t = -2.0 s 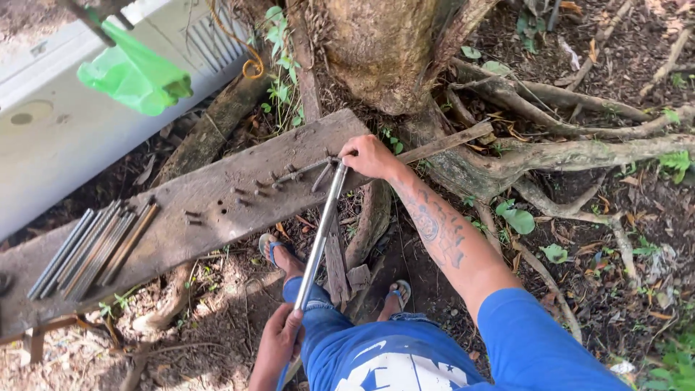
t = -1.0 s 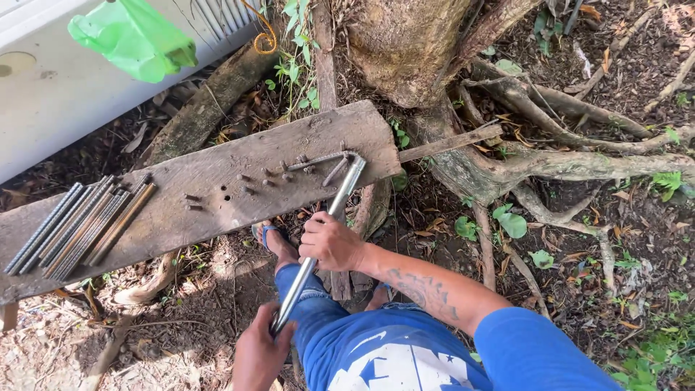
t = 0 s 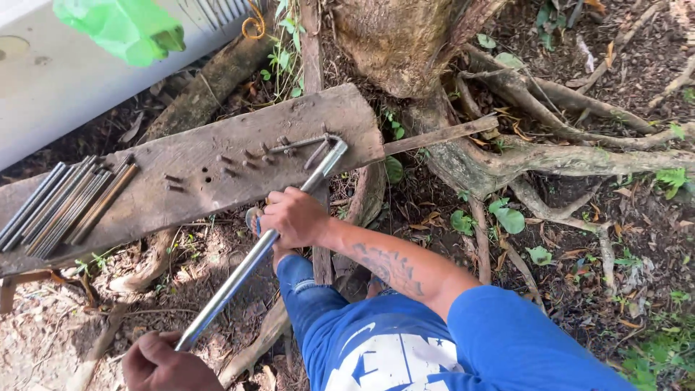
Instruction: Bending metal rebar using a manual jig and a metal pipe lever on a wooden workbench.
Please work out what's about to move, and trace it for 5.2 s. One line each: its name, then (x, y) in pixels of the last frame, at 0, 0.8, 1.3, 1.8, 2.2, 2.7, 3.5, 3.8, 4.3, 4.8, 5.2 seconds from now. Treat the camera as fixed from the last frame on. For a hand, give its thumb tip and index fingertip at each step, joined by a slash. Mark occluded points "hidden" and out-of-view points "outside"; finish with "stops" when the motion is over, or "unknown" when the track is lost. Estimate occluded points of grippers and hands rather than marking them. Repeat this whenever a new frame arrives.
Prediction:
shiny metal pipe: (264, 245) (322, 250) (312, 251) (279, 259) (265, 266) (258, 268) (273, 245) (269, 235) (261, 239) (289, 253) (297, 268)
left hand: (146, 337)/(161, 336) (296, 349)/(287, 343) (284, 352)/(278, 347) (186, 352)/(191, 352) (157, 358)/(169, 358) (144, 368)/(151, 366) (155, 352)/(162, 349) (160, 341)/(165, 340) (167, 328)/(171, 327) (211, 356)/(213, 361) (254, 366)/(251, 362)
right hand: (269, 241)/(273, 232) (335, 148)/(330, 131) (329, 138)/(321, 130) (330, 146)/(325, 138) (334, 182)/(328, 157) (334, 184)/(329, 158) (289, 272)/(269, 261) (328, 261)/(319, 244) (414, 253)/(414, 252) (345, 242)/(341, 223) (295, 248)/(299, 251)

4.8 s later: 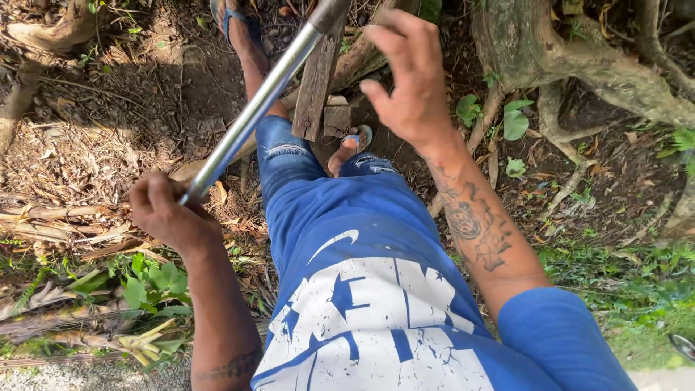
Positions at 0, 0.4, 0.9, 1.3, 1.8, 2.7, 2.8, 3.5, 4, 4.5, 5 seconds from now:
shiny metal pipe: (280, 76) (292, 91) (309, 88) (313, 82) (317, 84) (286, 60) (284, 61) (294, 94) (309, 78) (312, 79) (323, 90)
left hand: (157, 177)/(160, 183) (213, 200)/(210, 194) (281, 177)/(290, 166) (272, 175)/(274, 166) (214, 191)/(237, 184) (146, 166)/(157, 170) (144, 168)/(153, 170) (139, 182)/(144, 179) (193, 198)/(201, 197) (202, 164)/(193, 161) (282, 177)/(268, 180)
right hand: (366, 75)/(374, 36) (295, 57)/(300, 66) (301, 47)/(312, 62) (319, 47)/(321, 65) (321, 47)/(326, 56) (270, 54)/(280, 42) (269, 51)/(278, 41) (267, 80)/(284, 78) (275, 94)/(287, 86) (270, 91)/(280, 88) outside

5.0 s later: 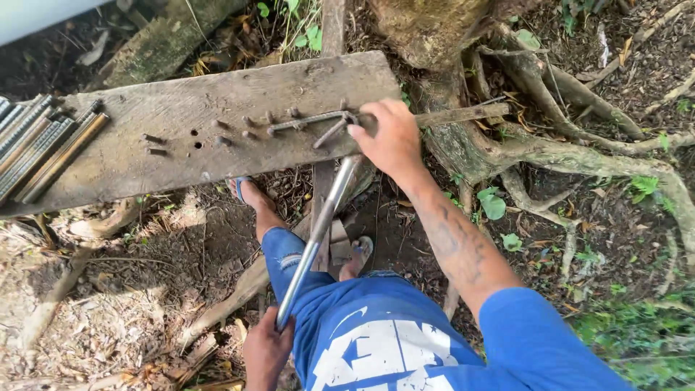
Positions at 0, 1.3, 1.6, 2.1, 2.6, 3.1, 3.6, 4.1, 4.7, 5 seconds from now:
shiny metal pipe: (318, 236) (317, 246) (315, 241) (325, 176) (434, 109) (482, 122) (497, 86) (500, 80) (481, 90) (490, 85)
short bent rebar piece: (311, 119) (306, 112) (308, 104) (307, 101) (311, 95) (313, 96) stops
left hand: (294, 316)/(282, 321) (309, 320)/(298, 322) (301, 317)/(291, 320) (325, 270)/(316, 270) (285, 113)/(266, 108) (277, 114)/(265, 116) (279, 120)/(264, 119) stops
right hand: (351, 130)/(360, 120) (337, 85)/(334, 86) (350, 99)/(350, 94) (334, 215)/(321, 200) (446, 147)/(452, 142) (456, 133)/(461, 113) (462, 104)/(466, 83) (465, 101)/(470, 77) (463, 108)/(469, 87) (462, 105)/(471, 84)

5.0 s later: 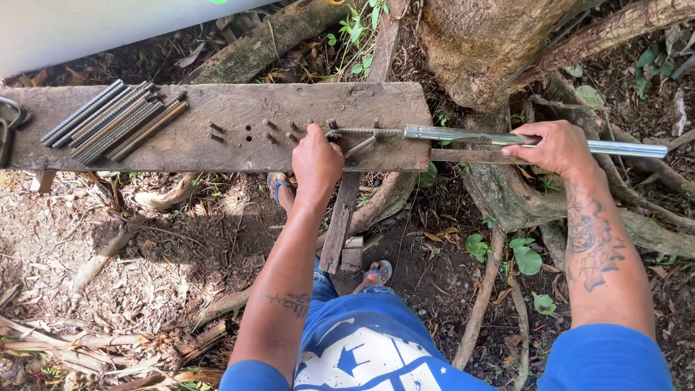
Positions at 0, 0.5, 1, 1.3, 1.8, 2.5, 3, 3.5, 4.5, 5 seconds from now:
shiny metal pipe: (534, 141) (515, 145) (506, 155) (503, 161) (487, 155) (488, 152) (491, 152) (486, 154) (488, 132) (461, 151)
short bent rebar piece: (364, 131) (360, 132) (359, 127) (360, 125) (360, 126) (365, 122) (366, 120) (366, 122) (376, 91) (367, 80)
left hand: (329, 144)/(318, 140) (335, 144)/(323, 140) (340, 141)/(325, 136) (338, 139)/(325, 134) (339, 138)/(326, 135) (342, 135)/(334, 124) (343, 133)/(336, 122) (334, 127)/(323, 106) (346, 116)/(365, 44) (336, 100)/(358, 33)
right hand: (504, 156)/(517, 137) (486, 158)/(498, 137) (480, 166)/(491, 148) (476, 169)/(487, 151) (550, 185)/(563, 186) (564, 180)/(571, 183) (572, 182)/(578, 187) (565, 189)/(581, 193) (572, 163)/(577, 164) unknown

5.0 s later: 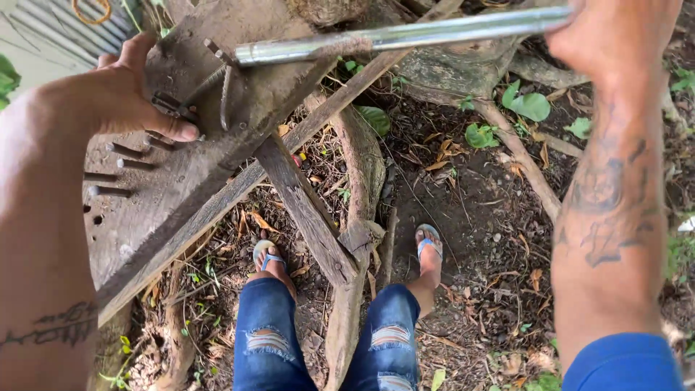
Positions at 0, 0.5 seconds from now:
shiny metal pipe: (394, 83) (373, 150)
short bent rebar piece: (204, 87) (176, 106)
left hand: (189, 141)/(144, 32) (174, 167)/(120, 50)

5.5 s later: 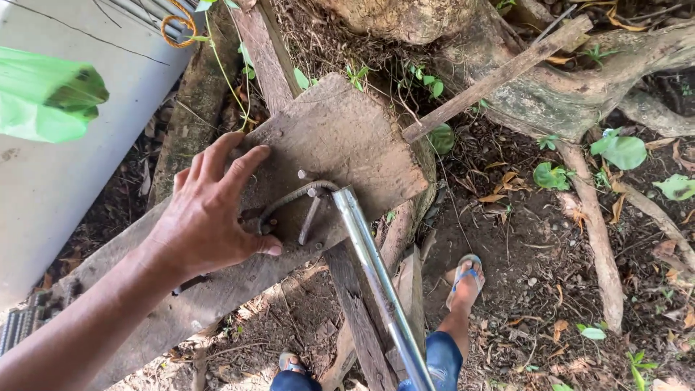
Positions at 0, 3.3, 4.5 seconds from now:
shiny metal pipe: hidden (387, 300) (345, 332)
short bent rebar piece: (293, 195) (310, 163) (243, 175)
left hand: (277, 255)/(266, 140) (326, 217)/(300, 101) (365, 385)/(396, 342)

